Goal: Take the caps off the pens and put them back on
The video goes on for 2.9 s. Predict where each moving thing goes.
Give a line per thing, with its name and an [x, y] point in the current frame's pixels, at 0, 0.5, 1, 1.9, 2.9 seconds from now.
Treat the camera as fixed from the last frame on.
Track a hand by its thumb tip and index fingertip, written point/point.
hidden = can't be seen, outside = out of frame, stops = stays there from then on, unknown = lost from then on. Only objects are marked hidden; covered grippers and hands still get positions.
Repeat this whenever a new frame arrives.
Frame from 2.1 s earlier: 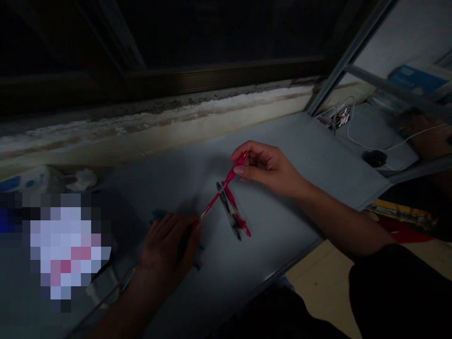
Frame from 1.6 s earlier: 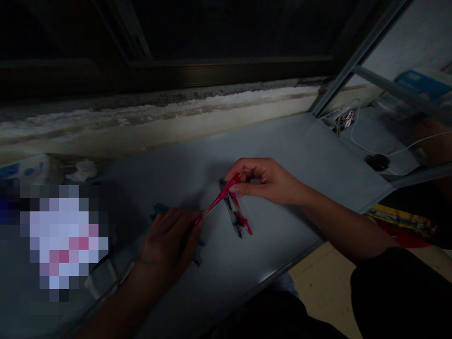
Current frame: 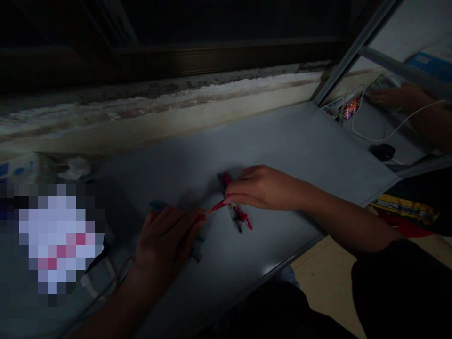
red pen: [214, 208] [215, 208] [216, 212] [223, 213] [211, 200]
right hand: [225, 206]/[228, 205] [226, 212]/[224, 207] [227, 214]/[228, 210] [216, 208]/[212, 178] [229, 201]/[244, 199]

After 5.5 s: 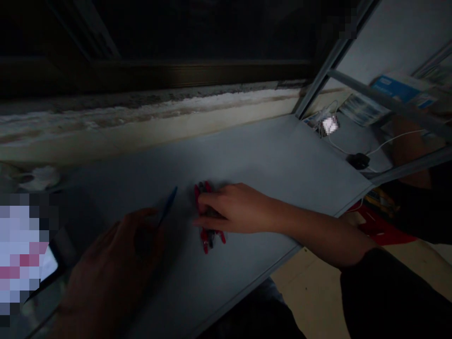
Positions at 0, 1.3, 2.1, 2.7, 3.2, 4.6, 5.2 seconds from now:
blue pen: [162, 215] [185, 230] [179, 223] [182, 216] [179, 229] [182, 226] [180, 232]
left hand: [155, 227]/[154, 214] [171, 241]/[179, 253] [172, 236]/[180, 242] [180, 237]/[186, 233] [183, 237]/[187, 239] [180, 234]/[183, 227] [179, 246]/[190, 224]
right hand: [191, 228]/[207, 219] [195, 239]/[205, 219] [201, 210]/[204, 203] [208, 178]/[208, 153] [199, 208]/[199, 194] [200, 212]/[198, 203] [196, 209]/[214, 214]

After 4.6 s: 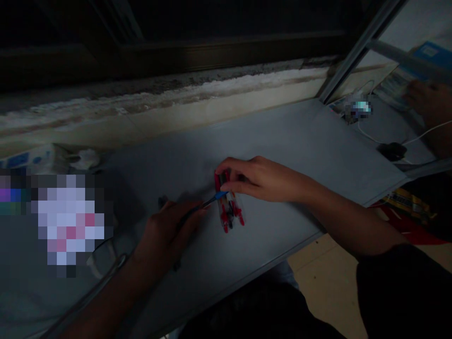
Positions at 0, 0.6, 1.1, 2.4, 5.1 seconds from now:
blue pen: [208, 202] [209, 205] [213, 212] [209, 206] [217, 203]
black pen with gray grip: [164, 204] [164, 204] [164, 204] [164, 204] [187, 221]
left hand: [203, 212]/[204, 208] [203, 222]/[212, 204] [223, 254]/[222, 249] [218, 244]/[216, 241] [194, 220]/[194, 219]
right hand: [222, 193]/[219, 185] [220, 189]/[235, 196] [212, 197]/[215, 175] [220, 175]/[227, 178] [228, 264]/[234, 255]

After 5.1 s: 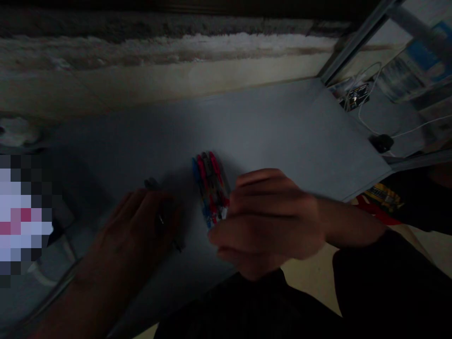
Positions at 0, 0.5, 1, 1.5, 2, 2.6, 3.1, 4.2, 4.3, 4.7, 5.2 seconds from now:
black pen with gray grip: [162, 216] [178, 195] [192, 214] [205, 228] [185, 206] [186, 201] [178, 189] [181, 190] [182, 196] [182, 198] [183, 204]
left hand: [172, 213]/[172, 211] [170, 217]/[163, 221] [190, 224]/[192, 216] [184, 241]/[182, 267] [187, 216]/[183, 227] [186, 212]/[188, 216] [180, 205]/[183, 186] [180, 205]/[182, 193] [180, 206]/[183, 194] [180, 207]/[184, 192] [183, 213]/[186, 200]
right hand: [209, 278]/[218, 259] [187, 243]/[220, 227] [191, 190]/[226, 211] [211, 236]/[225, 216] [209, 188]/[215, 182] [214, 187]/[217, 161] [222, 133]/[223, 117] [203, 177]/[214, 166] [203, 171]/[222, 177] [202, 174]/[234, 187] [205, 176]/[227, 179]

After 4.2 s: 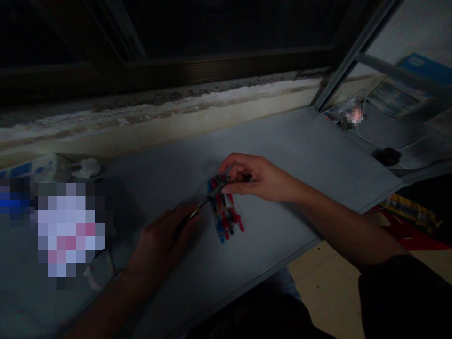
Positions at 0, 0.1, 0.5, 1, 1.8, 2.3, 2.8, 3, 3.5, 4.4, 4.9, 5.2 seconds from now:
black pen with gray grip: [202, 204] [202, 209] [203, 210] [203, 213] [202, 213] [206, 217] [193, 208] [191, 208] [197, 210] [202, 215] [204, 218] [208, 214]
red pen: [234, 205] [234, 205] [234, 205] [234, 205] [234, 205] [234, 205] [234, 205] [232, 202] [238, 203] [238, 195] [234, 196] [230, 197]
left hand: [199, 219]/[200, 210] [199, 221]/[201, 211] [199, 221]/[202, 210] [201, 227]/[203, 216] [218, 259]/[217, 245] [210, 244]/[220, 227] [209, 240]/[214, 232] [207, 237]/[214, 231] [212, 243]/[217, 232] [211, 244]/[218, 238] [214, 250]/[222, 238] [214, 250]/[221, 244]
right hand: [218, 193]/[226, 186] [218, 189]/[233, 195] [217, 191]/[243, 203] [219, 192]/[237, 196] [212, 200]/[227, 201] [217, 189]/[233, 197] [227, 189]/[238, 192] [228, 193]/[236, 193] [232, 193]/[227, 189] [235, 191]/[223, 164] [230, 191]/[222, 172] [225, 189]/[233, 182]

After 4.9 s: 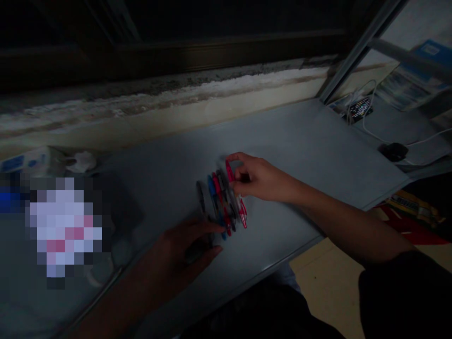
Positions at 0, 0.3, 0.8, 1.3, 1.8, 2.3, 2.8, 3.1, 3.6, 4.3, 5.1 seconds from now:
red pen: [237, 194] [235, 195] [220, 207] [224, 214] [213, 208] [204, 208] [199, 202] [208, 194] [212, 197] [214, 199] [220, 204]
left hand: [215, 247]/[223, 234] [215, 247]/[223, 241] [203, 227]/[197, 223] [204, 233]/[204, 247] [190, 217]/[190, 231] [187, 216]/[189, 229] [182, 214]/[186, 224] [189, 213]/[194, 216] [198, 218]/[201, 211] [198, 216]/[199, 210] [196, 219]/[198, 213]
right hand: [232, 187]/[223, 168] [227, 185]/[235, 178] [209, 206]/[229, 210] [214, 198]/[242, 227] [221, 191]/[242, 202] [222, 194]/[233, 198] [222, 190]/[223, 169] [228, 180]/[230, 162] [236, 143]/[238, 141] [225, 193]/[227, 180] [220, 188]/[242, 199]

